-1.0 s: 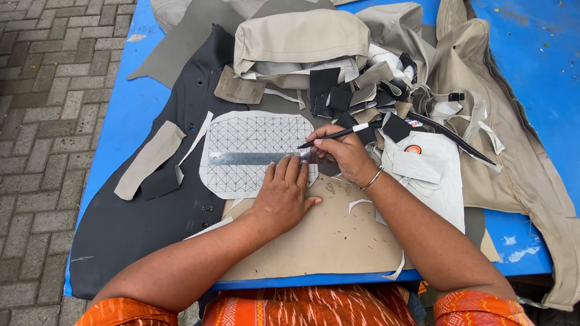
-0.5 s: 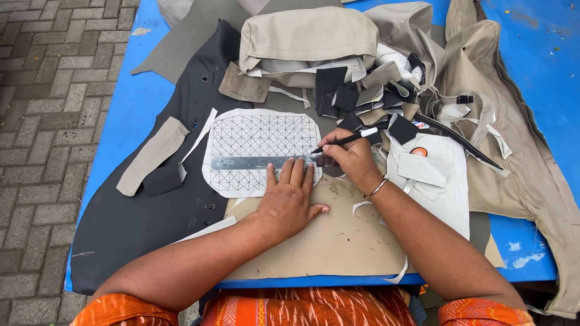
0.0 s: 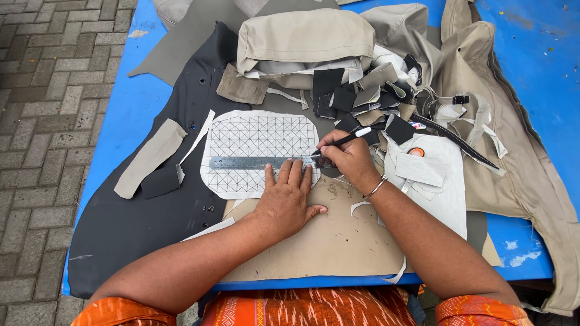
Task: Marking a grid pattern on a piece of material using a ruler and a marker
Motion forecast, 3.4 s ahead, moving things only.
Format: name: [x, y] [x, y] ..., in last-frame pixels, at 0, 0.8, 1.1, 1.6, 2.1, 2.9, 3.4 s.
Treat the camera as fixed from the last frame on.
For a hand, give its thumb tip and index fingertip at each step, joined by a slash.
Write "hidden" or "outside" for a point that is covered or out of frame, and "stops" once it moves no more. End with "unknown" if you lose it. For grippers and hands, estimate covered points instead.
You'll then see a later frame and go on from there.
steel ruler: [269, 163] [270, 159] [269, 154] [270, 153] [272, 145] [305, 145] [303, 147]
black marker with white end: [343, 141] [346, 139] [340, 139] [340, 139] [340, 137] [313, 157] [313, 157]
orange-handled scissors: [414, 161] [414, 161] [414, 161] [414, 161] [414, 161] [408, 174] [413, 120]
left hand: [328, 209]/[308, 169] [328, 205]/[308, 164] [328, 199]/[308, 160] [328, 197]/[308, 159] [323, 185]/[307, 151] [243, 149]/[222, 108] [243, 127]/[228, 105]
right hand: [321, 149]/[318, 147] [326, 141]/[323, 140] [320, 144]/[317, 141] [324, 140]/[322, 139] [324, 131]/[320, 126] [412, 150]/[412, 145] [444, 115]/[449, 106]

